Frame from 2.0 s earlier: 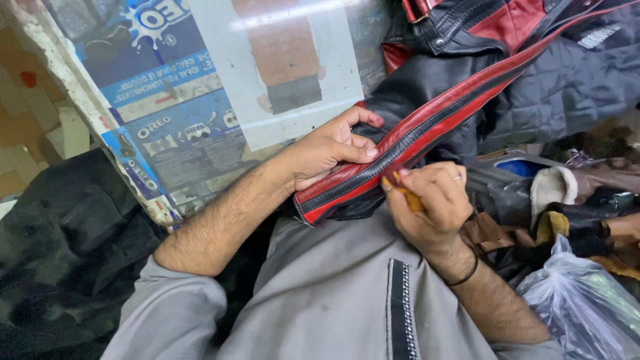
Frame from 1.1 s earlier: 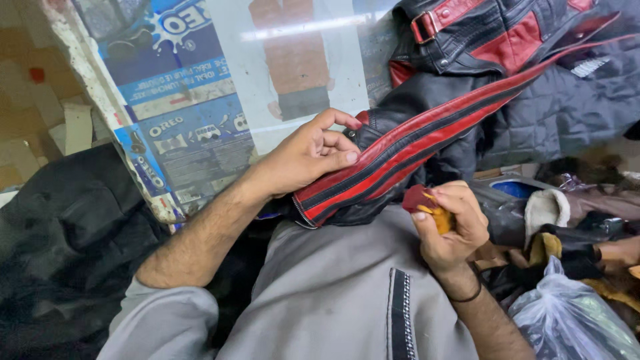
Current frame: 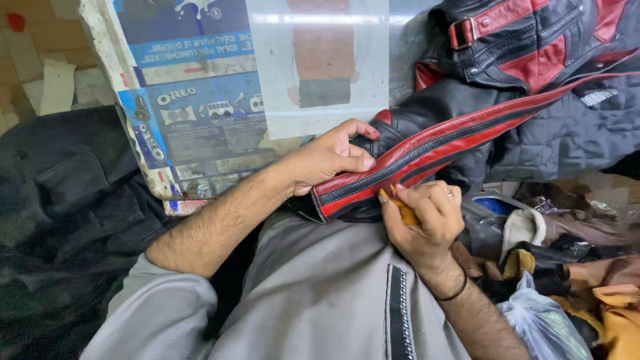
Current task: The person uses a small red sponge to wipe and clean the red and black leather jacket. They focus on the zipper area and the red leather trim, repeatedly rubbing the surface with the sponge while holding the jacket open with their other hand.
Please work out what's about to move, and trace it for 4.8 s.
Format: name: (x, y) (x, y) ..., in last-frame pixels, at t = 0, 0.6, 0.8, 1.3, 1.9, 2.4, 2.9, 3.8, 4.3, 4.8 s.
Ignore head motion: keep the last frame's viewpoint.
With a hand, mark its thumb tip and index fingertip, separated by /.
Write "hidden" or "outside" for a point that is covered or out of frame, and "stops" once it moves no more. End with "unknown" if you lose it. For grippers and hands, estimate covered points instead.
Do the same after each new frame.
red and yellow sponge: (403, 206) (432, 212) (467, 196) (436, 193) (405, 208) (393, 202) (397, 197) (381, 212) (366, 219) (357, 220)
red and black leather jacket: (490, 115) (492, 116) (497, 110) (483, 116) (468, 119) (458, 110) (459, 111) (443, 118) (434, 124) (429, 120)
left hand: (371, 161)/(379, 138) (366, 154)/(373, 135) (343, 174)/(332, 147) (362, 212)/(332, 167) (361, 206)/(340, 184) (362, 206)/(345, 186) (363, 204)/(347, 185) (352, 208)/(332, 191) (350, 205)/(333, 193) (349, 202)/(334, 191)
right hand: (390, 193)/(399, 191) (421, 212)/(436, 203) (469, 206)/(477, 190) (437, 203)/(445, 181) (394, 200)/(409, 199) (376, 189)/(388, 188) (374, 184)/(388, 184) (368, 200)/(379, 201) (351, 204)/(358, 205) (343, 209)/(348, 208)

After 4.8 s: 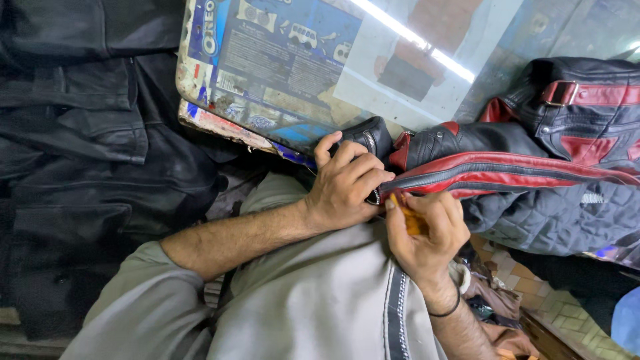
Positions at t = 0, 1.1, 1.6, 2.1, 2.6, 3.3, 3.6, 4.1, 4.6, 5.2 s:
red and yellow sponge: (410, 217) (439, 212) (477, 211) (503, 210) (474, 199) (461, 194) (440, 197) (412, 205) (423, 200) (519, 229)
red and black leather jacket: (530, 168) (538, 173) (538, 173) (547, 177) (542, 178) (544, 174) (543, 175) (534, 172) (536, 173) (541, 183)
left hand: (392, 195)/(389, 179) (392, 198)/(387, 182) (393, 200)/(388, 180) (395, 200)/(388, 179) (396, 201)/(387, 178) (397, 201)/(387, 177) (393, 199)/(390, 174) (394, 202)/(391, 171) (392, 198)/(391, 174) (396, 217)/(399, 160)
right hand: (396, 200)/(411, 203) (430, 193)/(444, 201) (470, 196)/(482, 198) (488, 213)/(521, 204) (462, 205)/(493, 205) (449, 198)/(477, 199) (426, 201)/(455, 199) (405, 204)/(435, 207) (412, 202)/(442, 206) (505, 234)/(527, 229)

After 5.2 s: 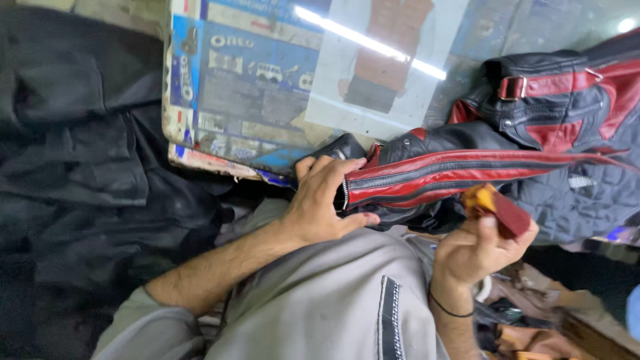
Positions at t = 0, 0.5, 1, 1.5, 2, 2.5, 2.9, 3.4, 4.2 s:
red and yellow sponge: (497, 210) (476, 229) (477, 223) (468, 219) (468, 219) (468, 218) (468, 217) (465, 216) (430, 198)
red and black leather jacket: (512, 162) (530, 170) (533, 162) (530, 166) (522, 163) (530, 156) (520, 162) (527, 163) (510, 163)
left hand: (373, 217)/(362, 163) (397, 160)/(402, 149) (402, 100)/(409, 115) (398, 154)/(403, 141) (414, 172)/(422, 171) (394, 175)/(432, 163) (389, 172)/(421, 163) (382, 179)/(423, 160) (382, 158)/(405, 139)
right hand: (484, 217)/(505, 208) (481, 247)/(477, 217) (481, 241)/(478, 217) (473, 235)/(470, 211) (473, 234)/(471, 211) (473, 233)/(471, 212) (472, 234)/(470, 215) (465, 231)/(468, 212) (414, 198)/(442, 205)

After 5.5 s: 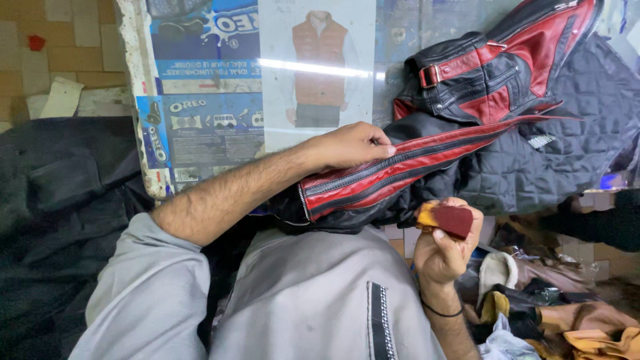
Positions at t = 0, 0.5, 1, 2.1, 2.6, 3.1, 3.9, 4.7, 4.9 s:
red and yellow sponge: (446, 218) (434, 216) (445, 217) (453, 220) (468, 210) (471, 212) (573, 193) (617, 26) outside
red and black leather jacket: (485, 130) (488, 136) (509, 123) (492, 128) (529, 123) (549, 146) (509, 156) (486, 86) (445, 85)
left hand: (392, 152)/(388, 151) (401, 156)/(395, 156) (400, 148)/(400, 157) (396, 157)/(396, 169) (378, 159)/(375, 141) (338, 219)/(307, 178) (326, 246)/(278, 212) (255, 159)/(243, 136) (234, 122)/(223, 96)
right hand: (440, 236)/(457, 209) (441, 234)/(441, 201) (451, 232)/(449, 202) (454, 236)/(467, 206) (469, 232)/(480, 196) (476, 231)/(482, 195) (558, 197)/(587, 175) (585, 34)/outside (622, 42)/outside

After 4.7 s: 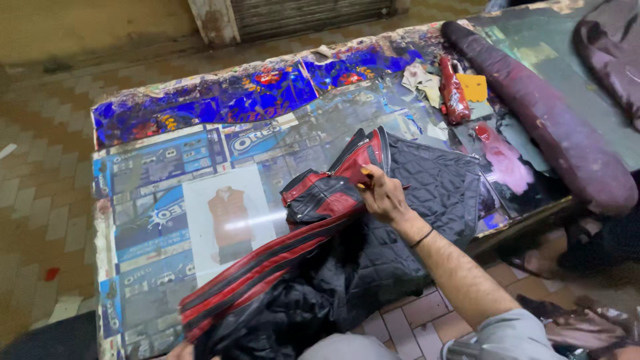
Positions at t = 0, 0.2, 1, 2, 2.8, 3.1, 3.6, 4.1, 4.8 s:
red and yellow sponge: (366, 178) (344, 175) (469, 171) (415, 258) (414, 250) (408, 263) (379, 237) (326, 189) (321, 199)
red and black leather jacket: (345, 225) (315, 235) (303, 206) (257, 250) (269, 291) (253, 295) (270, 286) (213, 283) (211, 298)
left hand: (221, 344)/(207, 325) (201, 318)/(189, 299) (304, 113)/(313, 89) outside/(346, 328) (376, 302)/(373, 287) (295, 187)/(301, 176) (307, 212)/(310, 199) (310, 214)/(308, 194) (310, 214)/(307, 194)
right hand: (360, 185)/(366, 166) (345, 188)/(349, 162) (463, 171)/(475, 168) (426, 262)/(406, 252) (422, 253)/(402, 244) (417, 269)/(401, 254) (388, 231)/(375, 222) (324, 197)/(320, 181) (320, 203)/(319, 195)

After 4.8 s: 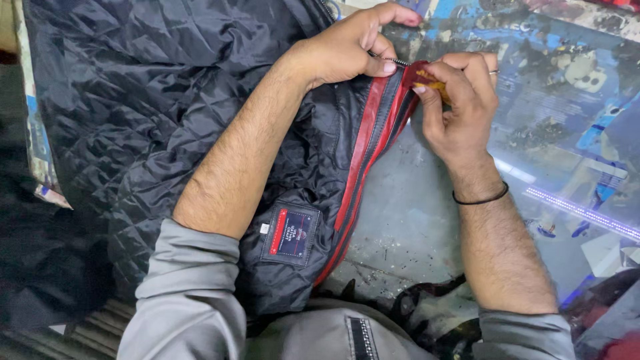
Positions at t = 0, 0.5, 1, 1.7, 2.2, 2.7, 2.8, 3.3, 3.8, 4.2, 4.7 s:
red and yellow sponge: (427, 80) (422, 85) (425, 84) (427, 104) (464, 76) (461, 78) (455, 78) (450, 70) (436, 76) (460, 78) (468, 78)
red and black leather jacket: (200, 125) (199, 133) (199, 129) (199, 127) (235, 142) (245, 147) (246, 153) (253, 170) (249, 181) (252, 182) (258, 181)
left hand: (394, 72)/(419, 23) (392, 78)/(416, 31) (391, 80)/(419, 29) (388, 80)/(414, 39) (397, 131)/(389, 101) (414, 140)/(367, 114) (411, 129)/(362, 109) (398, 116)/(372, 103) (408, 120)/(373, 101) (404, 117)/(375, 101) (399, 117)/(381, 102)
right hand: (419, 83)/(431, 72) (417, 87)/(423, 74) (417, 83)/(427, 73) (414, 105)/(427, 91) (468, 80)/(475, 63) (471, 77)/(465, 57) (471, 79)/(463, 55) (465, 71)/(459, 46) (429, 83)/(447, 60) (474, 56)/(477, 52) (442, 68)/(467, 63)

